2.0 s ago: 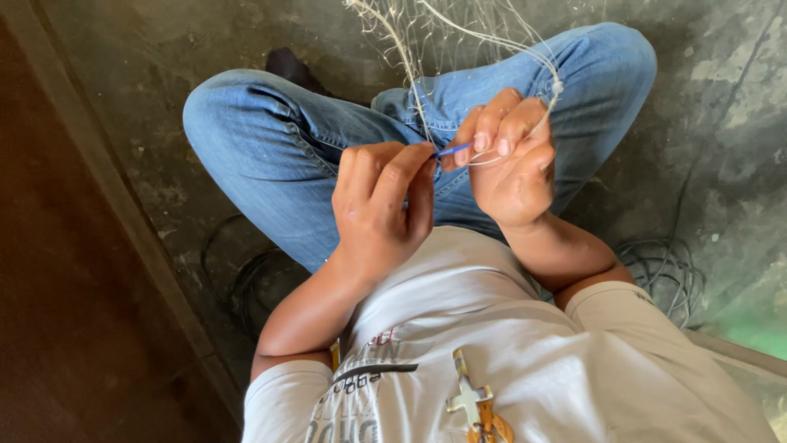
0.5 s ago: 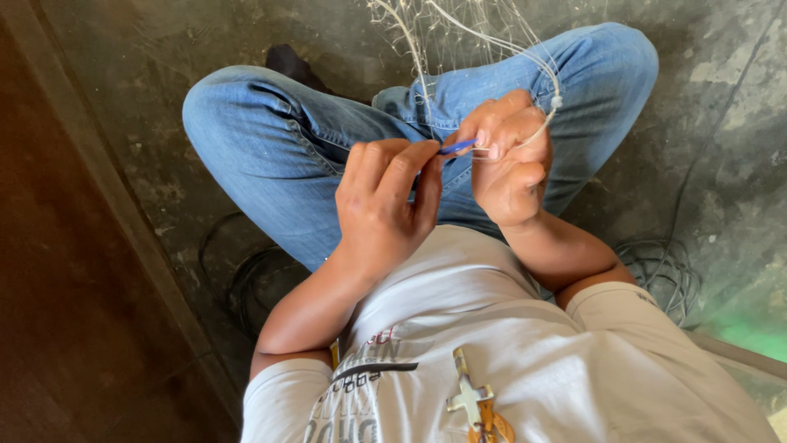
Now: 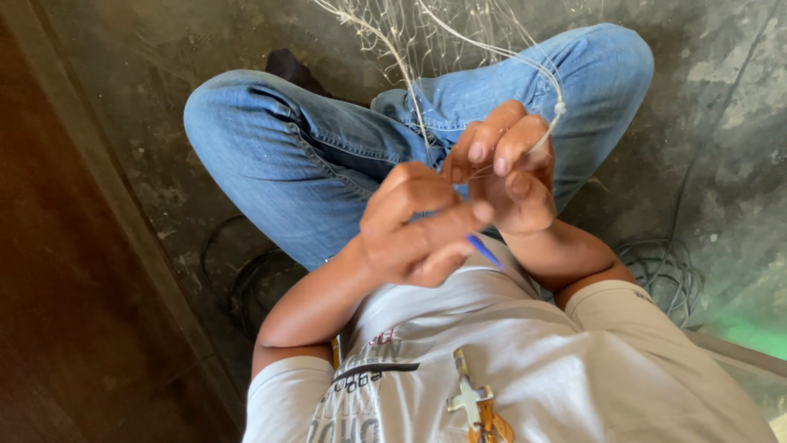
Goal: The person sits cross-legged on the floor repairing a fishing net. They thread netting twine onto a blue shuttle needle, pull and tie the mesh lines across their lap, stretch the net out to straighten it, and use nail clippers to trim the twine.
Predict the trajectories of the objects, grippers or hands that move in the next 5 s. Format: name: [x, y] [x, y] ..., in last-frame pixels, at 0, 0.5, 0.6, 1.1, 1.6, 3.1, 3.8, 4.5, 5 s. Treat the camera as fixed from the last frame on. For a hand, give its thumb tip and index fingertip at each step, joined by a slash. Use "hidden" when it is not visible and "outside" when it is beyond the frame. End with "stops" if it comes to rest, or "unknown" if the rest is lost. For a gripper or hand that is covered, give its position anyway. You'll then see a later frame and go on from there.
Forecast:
white mesh fishing net: [457, 49] [463, 50] [464, 48] [459, 42] [446, 40] [464, 49] [460, 51] [457, 42] [446, 37]
blue shuttle needle: [473, 242] [468, 346] [470, 327] [475, 312] [424, 166] [461, 245] [466, 175] [517, 289] [464, 363]
left hand: [472, 242]/[485, 213] [476, 358]/[492, 350] [471, 341]/[491, 330] [469, 315]/[499, 310] [400, 163]/[426, 151] [438, 245]/[469, 242] [470, 176]/[470, 164] [531, 305]/[537, 313] [468, 406]/[481, 400]
right hand: [519, 176]/[509, 171] [506, 172]/[527, 161] [510, 171]/[533, 160] [484, 174]/[522, 151] [517, 134]/[492, 157] [576, 170]/[522, 150] [587, 155]/[519, 179] [511, 178]/[517, 162] [506, 147]/[528, 133]

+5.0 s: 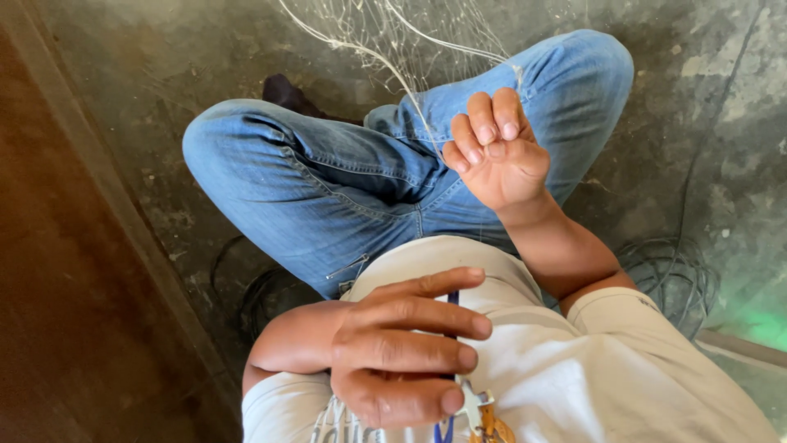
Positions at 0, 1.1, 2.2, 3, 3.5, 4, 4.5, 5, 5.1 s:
white mesh fishing net: [424, 52] [436, 36] [448, 41] [447, 42] [442, 43] outside outside outside outside
blue shuttle needle: [450, 363] [504, 365] stops
silver nail clippers: [347, 268] [362, 256] [460, 246] [466, 231] [461, 231] [407, 245] [370, 254] [342, 261] [342, 261]
left hand: [451, 404]/[463, 397] [355, 270]/[355, 260] [452, 250]/[474, 241] [460, 234]/[486, 226] [457, 235]/[479, 229] [378, 254]/[378, 233] [347, 261]/[337, 250] [156, 56]/[184, 46] [85, 77]/[113, 71]
right hand: [490, 152]/[510, 138] [494, 188]/[527, 159] [483, 216]/[517, 185] [475, 210]/[509, 189] [469, 209]/[502, 189] [633, 53]/[622, 32] [573, 4]/outside [476, 32]/[456, 39] outside

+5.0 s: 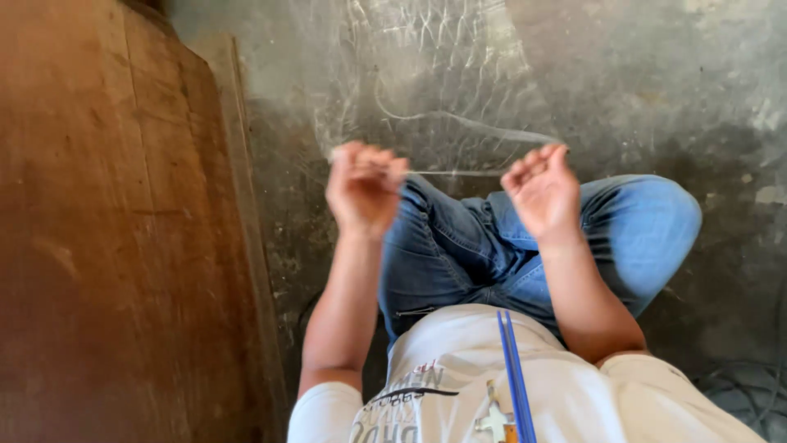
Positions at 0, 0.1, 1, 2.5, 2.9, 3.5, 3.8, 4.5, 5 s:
white mesh fishing net: [443, 80] [410, 65] [478, 1] outside outside outside outside [395, 2] [412, 1]
left hand: [341, 154]/[359, 149] [294, 163]/[310, 160] [303, 206]/[298, 207] [320, 152]/[323, 154] [331, 141]/[338, 146] [331, 159]/[340, 171] [278, 168]/[293, 178] [303, 157]/[309, 161] [304, 154]/[305, 153]
right hand: [561, 151]/[544, 155] [586, 120]/[570, 122] outside/[724, 1] [714, 13]/[693, 25] outside/[677, 5] [506, 51]/[513, 55] [543, 41]/[549, 47] [564, 36]/[573, 45] [620, 16]/[636, 30]

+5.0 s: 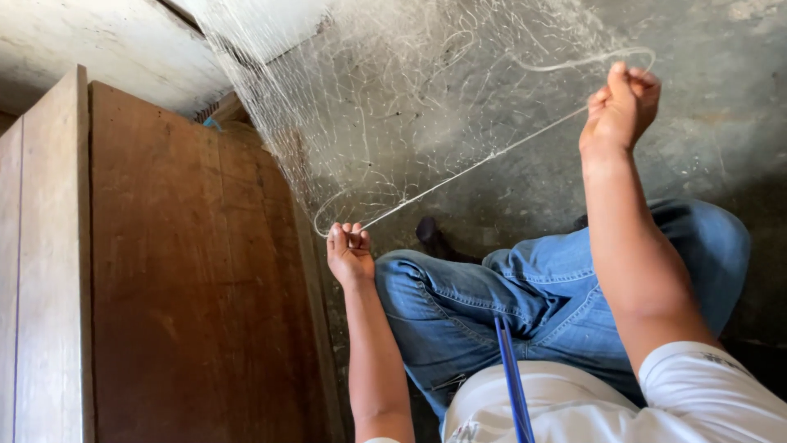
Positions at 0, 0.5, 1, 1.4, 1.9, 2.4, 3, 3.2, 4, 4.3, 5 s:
white mesh fishing net: [406, 98] [375, 126] [403, 109] [410, 125] [404, 126] [387, 109] [388, 125] [370, 124] [390, 134] [389, 141] [388, 134]
left hand: [337, 228]/[338, 226] [315, 243]/[329, 228] [397, 208]/[411, 215] [375, 214]/[392, 223] [374, 217]/[386, 221] [409, 225]/[409, 223] [344, 235]/[336, 240] [364, 223]/[362, 223] [374, 222]/[373, 213] [398, 225]/[392, 219] [352, 230]/[352, 236]
right hand: [614, 67]/[633, 76] [500, 128]/[480, 129] [460, 186]/[452, 189] [515, 142]/[506, 145] [532, 128]/[523, 130] [455, 185]/[446, 193] [669, 35]/[652, 39] [647, 51]/[619, 69] [464, 176]/[469, 174] [466, 189]/[472, 193] [515, 139]/[529, 140]

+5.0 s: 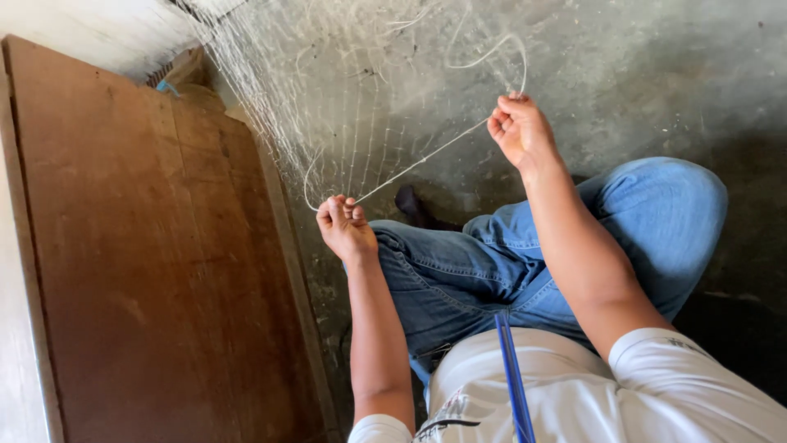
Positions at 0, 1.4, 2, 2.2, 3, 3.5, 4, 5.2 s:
white mesh fishing net: [363, 92] [373, 90] [360, 99] [363, 100] [356, 100] [362, 114] [331, 114] [380, 115]
left hand: [330, 199]/[331, 204] [348, 202]/[357, 199] [347, 203]/[362, 204] [345, 205]/[358, 205] [299, 217]/[296, 216] [319, 219]/[320, 212] [341, 218]/[344, 210] [369, 211]/[364, 195]
right hand: [498, 96]/[513, 97] [541, 66]/[529, 73] [476, 104]/[471, 111] [521, 75]/[514, 84] [549, 75]/[542, 69] [545, 78]/[540, 75] [386, 171]/[378, 170] [481, 141]/[478, 132]

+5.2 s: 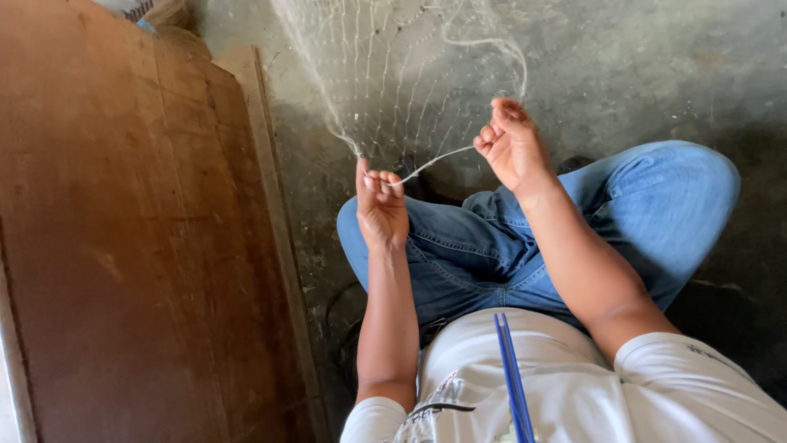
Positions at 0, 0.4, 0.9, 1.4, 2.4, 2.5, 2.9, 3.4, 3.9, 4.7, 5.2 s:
white mesh fishing net: [387, 74] [381, 78] [377, 93] [383, 102] [387, 106] [390, 106] [416, 98] [442, 75] [439, 81] [433, 98] [427, 108]
silver nail clippers: [432, 322] [432, 322] [432, 322] [432, 322] [432, 322] [432, 322] hidden hidden hidden [458, 216] [406, 195]
left hand: [367, 178]/[361, 161] [375, 179]/[388, 161] [373, 175]/[373, 170] [384, 180]/[385, 183] [387, 178]/[390, 180] [391, 178]/[394, 182] [430, 184]/[429, 184] [433, 293]/[425, 290] [426, 346]/[426, 325] [463, 224]/[464, 202] [393, 192]/[418, 193]
right hand: [492, 111]/[490, 102] [468, 141]/[468, 137] [467, 147]/[462, 126] [473, 137]/[474, 140] [491, 145]/[481, 142] [487, 151]/[477, 147] [522, 132]/[512, 148] [529, 129]/[518, 139] [528, 124]/[518, 150] [509, 164]/[499, 174] [514, 165]/[497, 176]

